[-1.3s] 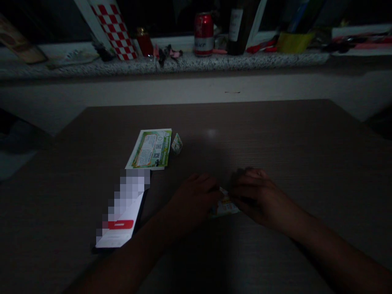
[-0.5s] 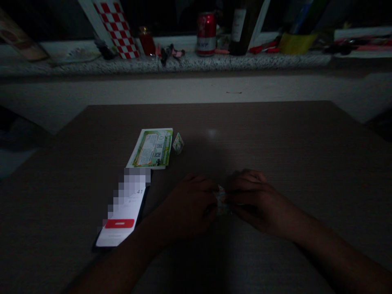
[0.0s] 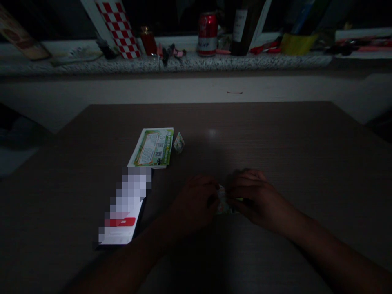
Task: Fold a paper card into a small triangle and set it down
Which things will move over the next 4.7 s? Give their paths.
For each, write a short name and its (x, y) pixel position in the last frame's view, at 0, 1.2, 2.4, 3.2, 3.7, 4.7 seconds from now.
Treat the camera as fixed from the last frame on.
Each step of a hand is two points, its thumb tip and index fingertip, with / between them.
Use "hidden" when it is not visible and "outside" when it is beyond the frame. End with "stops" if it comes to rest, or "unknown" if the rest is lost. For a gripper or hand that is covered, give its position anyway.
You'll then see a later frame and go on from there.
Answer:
green and white printed folded paper: (222, 202) (223, 201) (220, 202) (220, 200) (234, 190) (238, 190)
left hand: (217, 201)/(221, 201) (215, 200)/(218, 202) (202, 202)/(196, 204) (205, 203)/(204, 200) (214, 189)/(214, 189) (222, 193)/(220, 204)
right hand: (230, 202)/(231, 205) (228, 202)/(227, 198) (239, 200)/(235, 197) (226, 201)/(220, 184) (233, 192)/(236, 169) (234, 192)/(238, 172)

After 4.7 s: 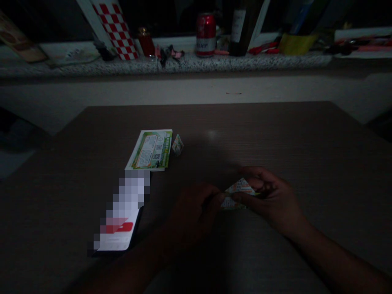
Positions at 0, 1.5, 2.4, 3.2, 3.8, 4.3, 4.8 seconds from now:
green and white printed folded paper: (238, 194) (225, 190) (222, 195) (222, 197) (224, 200) (228, 204) (228, 203)
left hand: (221, 197)/(219, 209) (225, 196)/(226, 196) (224, 195)/(226, 203) (224, 197)/(224, 204) (226, 201)/(227, 190) (228, 203)/(229, 190) (225, 196)/(227, 185)
right hand: (233, 196)/(237, 175) (232, 196)/(234, 175) (235, 191)/(231, 194) (239, 191)/(251, 221) (238, 194)/(231, 187) (239, 198)/(229, 197) (239, 199)/(230, 198)

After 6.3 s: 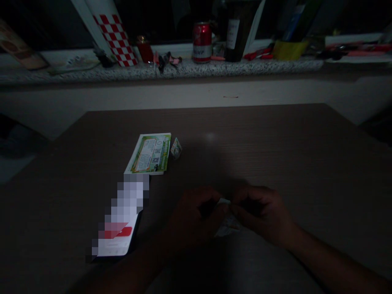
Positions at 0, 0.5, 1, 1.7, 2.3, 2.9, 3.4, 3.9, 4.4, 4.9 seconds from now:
green and white printed folded paper: (227, 220) (229, 229) (229, 224) (229, 219) (227, 217) (219, 206) (221, 204) (219, 199) (215, 204) (216, 206)
left hand: (227, 207)/(224, 214) (229, 212)/(229, 221) (230, 204)/(229, 212) (229, 201)/(228, 209) (229, 200)/(229, 208) (219, 189)/(216, 191) (221, 203)/(214, 183) (216, 203)/(216, 195) (226, 210)/(221, 217) (228, 211)/(227, 217)
right hand: (233, 208)/(235, 214) (236, 215)/(238, 216) (229, 204)/(236, 209) (229, 204)/(234, 206) (229, 210)/(234, 206) (228, 205)/(232, 198) (231, 196)/(234, 185) (235, 197)/(232, 193) (233, 205)/(233, 203) (239, 211)/(238, 213)

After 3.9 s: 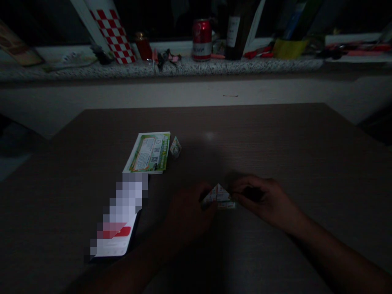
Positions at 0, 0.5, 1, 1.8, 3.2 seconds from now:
green and white printed folded paper: (219, 198) (214, 204) (216, 205) (218, 207) (216, 201)
left hand: (216, 202)/(216, 195) (226, 209)/(220, 216) (228, 210)/(227, 216) (229, 212)/(226, 226) (209, 214)/(211, 206)
right hand: (235, 197)/(232, 192) (233, 204)/(232, 202) (239, 210)/(237, 212) (239, 217)/(239, 218) (234, 211)/(225, 206)

